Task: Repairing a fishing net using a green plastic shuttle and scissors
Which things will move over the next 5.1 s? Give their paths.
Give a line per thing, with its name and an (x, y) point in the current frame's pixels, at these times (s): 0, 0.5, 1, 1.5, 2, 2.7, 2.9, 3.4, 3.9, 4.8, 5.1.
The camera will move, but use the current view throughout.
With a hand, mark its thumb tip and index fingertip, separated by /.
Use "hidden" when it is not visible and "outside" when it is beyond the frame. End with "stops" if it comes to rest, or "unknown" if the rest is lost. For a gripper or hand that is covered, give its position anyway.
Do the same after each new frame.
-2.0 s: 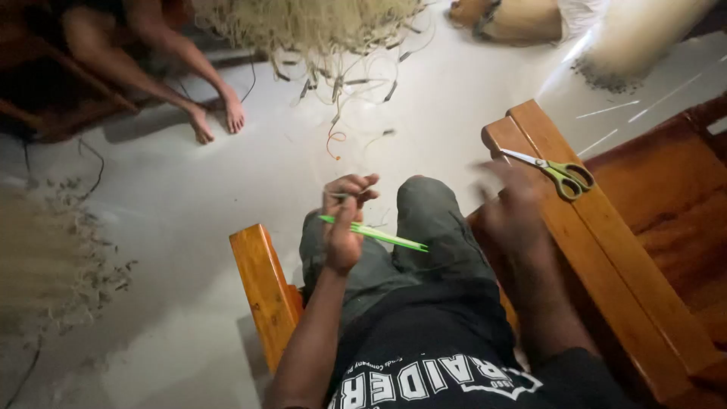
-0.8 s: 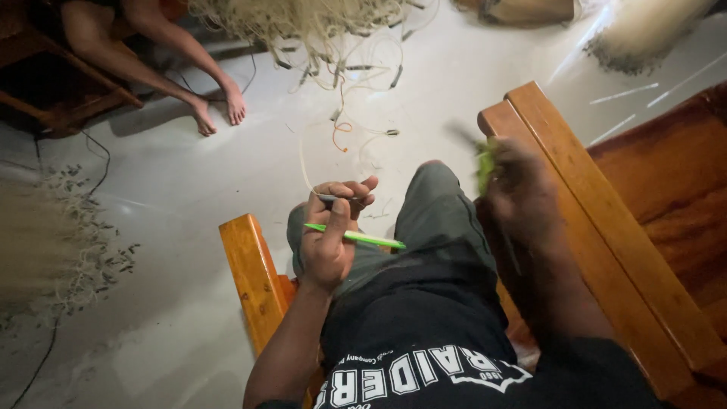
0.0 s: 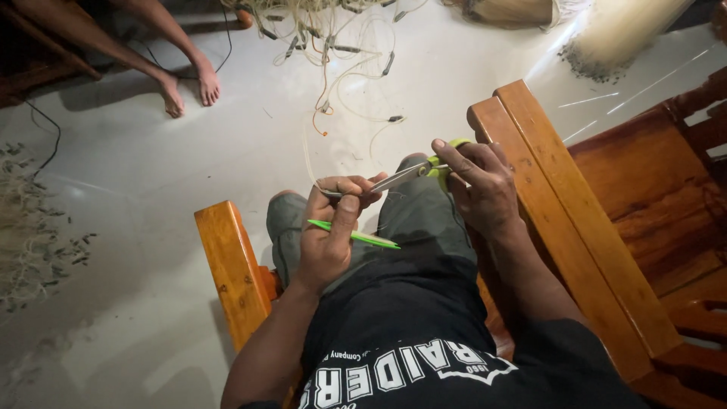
green-handled scissors: (425, 169) (466, 154) (538, 167) (588, 158) stops
green plastic netting shuttle: (354, 235) (351, 233) (334, 215) (423, 197) (523, 89) (535, 89) (543, 85) (630, 52) (686, 44) (676, 35) (701, 31)
fishing net line with sinkers: (332, 193) (328, 187) (296, 170) (411, 160) (329, 164) (460, 131) (453, 134) (458, 143) (410, 149) (480, 129) (447, 131)
left hand: (351, 198)/(355, 192) (343, 192)/(346, 185) (310, 172)/(309, 168) (433, 163)/(434, 161) (345, 158)/(343, 157) (518, 183)/(469, 123) (513, 171)/(470, 127) (507, 156)/(470, 136) (448, 140)/(423, 138) (541, 156)/(522, 109) (494, 132)/(460, 122)
right hand: (450, 167)/(437, 146) (467, 162)/(471, 130) (556, 179)/(556, 168) (422, 210)/(422, 170) (515, 93)/(518, 78) (529, 97)/(527, 84) (541, 93)/(538, 80) (634, 51)/(635, 38) (711, 28)/(705, 18) (681, 40)/(668, 35) (709, 27)/(695, 21)

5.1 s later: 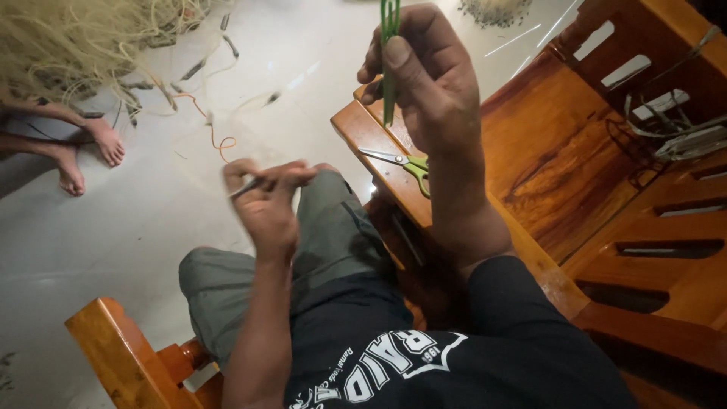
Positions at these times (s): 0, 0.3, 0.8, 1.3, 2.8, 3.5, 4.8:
green plastic netting shuttle: (390, 52) (381, 56) (354, 65) (293, 144) hidden (567, 114) hidden
fishing net line with sinkers: (247, 187) (204, 204) (264, 173) (137, 223) (161, 232) (277, 112) (385, 97)
left hand: (304, 171)/(260, 173) (249, 177)/(216, 187) (325, 158)/(282, 158) (181, 190)/(148, 209) (164, 220)/(190, 212) (282, 96)/(282, 52) (361, 104)/(373, 89)
right hand: (390, 49)/(382, 41) (380, 53)/(376, 46) (354, 77)/(351, 67) (312, 134)/(286, 126) (524, 58)/(509, 38) (484, 88)/(494, 64) (394, 83)/(388, 114)

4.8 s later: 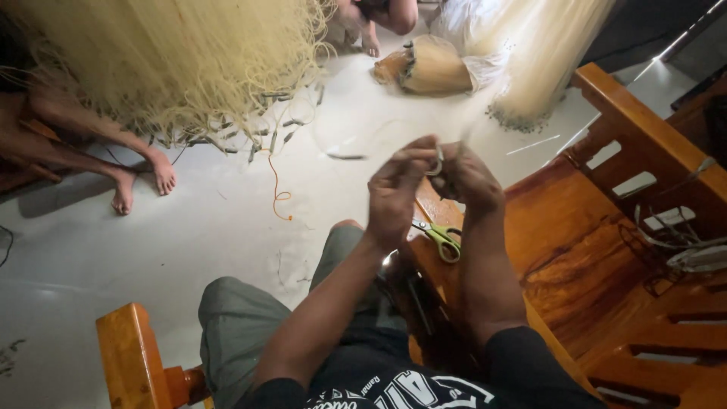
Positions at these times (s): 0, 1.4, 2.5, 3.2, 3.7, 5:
green plastic netting shuttle: hidden (534, 120) (557, 120) (550, 144) (463, 136) (366, 187)
fishing net line with sinkers: (434, 161) (339, 155) (364, 162) (466, 122) (343, 212) (321, 223)
left hand: (416, 162)/(428, 153) (218, 193)/(201, 180) (227, 202)/(231, 199) (389, 175)/(388, 147) (355, 213)/(354, 204) (313, 227)/(312, 220)
right hand: (441, 152)/(431, 176) (497, 99)/(494, 106) (527, 97)/(516, 104) (502, 132)/(486, 137) (445, 118)/(433, 126) (328, 223)/(327, 212)

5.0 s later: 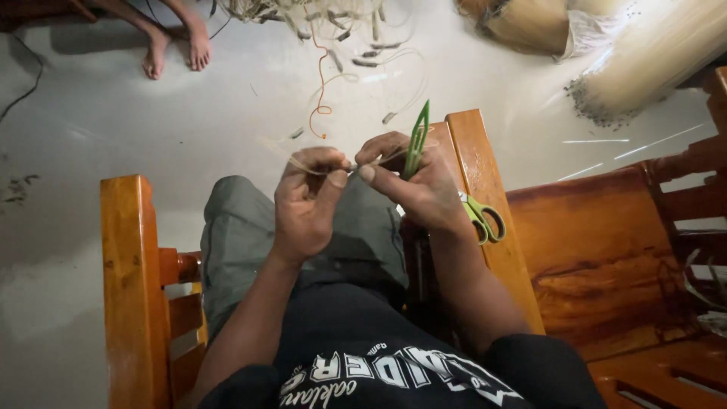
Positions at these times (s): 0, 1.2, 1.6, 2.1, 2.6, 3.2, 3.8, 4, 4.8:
green plastic netting shuttle: (416, 143) (399, 173) (408, 174) (403, 179) (404, 180) (407, 176) (408, 177) (401, 177) (479, 193)
fishing net line with sinkers: (351, 168) (346, 171) (355, 168) (350, 167) (351, 162) (360, 155) (353, 156) (336, 154) (242, 159)
left hand: (340, 170)/(341, 161) (338, 169)/(337, 160) (349, 173)/(355, 163) (341, 164)/(346, 163) (342, 161)/(341, 156) (353, 161)/(353, 156) (342, 157)/(330, 154) (320, 153)/(302, 156) (236, 165)/(232, 165)
right hand: (359, 171)/(361, 158) (358, 171)/(352, 170) (366, 166)/(360, 165) (367, 165)/(356, 166) (370, 162)/(361, 160) (364, 159)/(360, 150) (366, 158)/(362, 151) (362, 159)/(357, 154) (470, 209)/(472, 196)

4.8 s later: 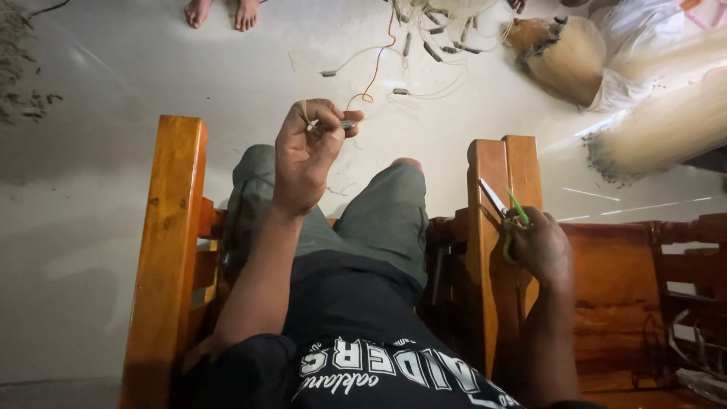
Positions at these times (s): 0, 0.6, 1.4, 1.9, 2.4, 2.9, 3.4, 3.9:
green plastic netting shuttle: (520, 214) (519, 230) (472, 160) (493, 158) (508, 155) (479, 174) (489, 168) (477, 175)
fishing net line with sinkers: (345, 124) (354, 134) (404, 171) (422, 168) (417, 178) (423, 171) (425, 168) (416, 171)
left hand: (338, 128)/(333, 126) (358, 138)/(350, 129) (403, 175)/(401, 163) (432, 177)/(419, 153) (429, 190)/(415, 158) (418, 177)/(391, 164) (419, 169)/(386, 159) (411, 174)/(375, 155)
right hand: (509, 227)/(512, 215) (513, 256)/(519, 216) (409, 169)/(415, 157) (446, 155)/(443, 162) (460, 152)/(457, 158) (425, 175)/(426, 161) (443, 163)/(438, 158) (433, 166)/(429, 163)

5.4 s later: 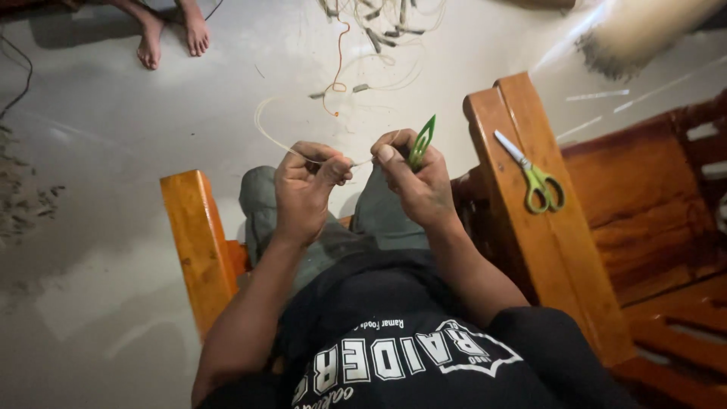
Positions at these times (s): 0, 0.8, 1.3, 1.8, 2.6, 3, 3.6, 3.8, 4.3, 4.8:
green plastic netting shuttle: (421, 143) (356, 204) (319, 197) (303, 192) (318, 174) (335, 178) (345, 172) (344, 171) (347, 168) (476, 162)
fishing net line with sinkers: (353, 165) (301, 184) (268, 187) (259, 189) (244, 204) (258, 189) (257, 178) (259, 180) (260, 177) (137, 180)
left hand: (346, 158)/(339, 157) (299, 181)/(287, 184) (267, 187)/(259, 190) (247, 184)/(248, 187) (234, 209)/(231, 201) (262, 199)/(238, 199) (192, 156)/(215, 157) (211, 160)/(222, 157) (250, 171)/(249, 156) (179, 172)/(155, 181)
right hand: (384, 149)/(377, 151) (308, 183)/(310, 174) (283, 182)/(280, 185) (286, 172)/(283, 175) (256, 190)/(254, 186) (285, 167)/(278, 170) (308, 157)/(299, 162) (308, 158)/(299, 162) (307, 160)/(302, 160) (450, 159)/(452, 158)

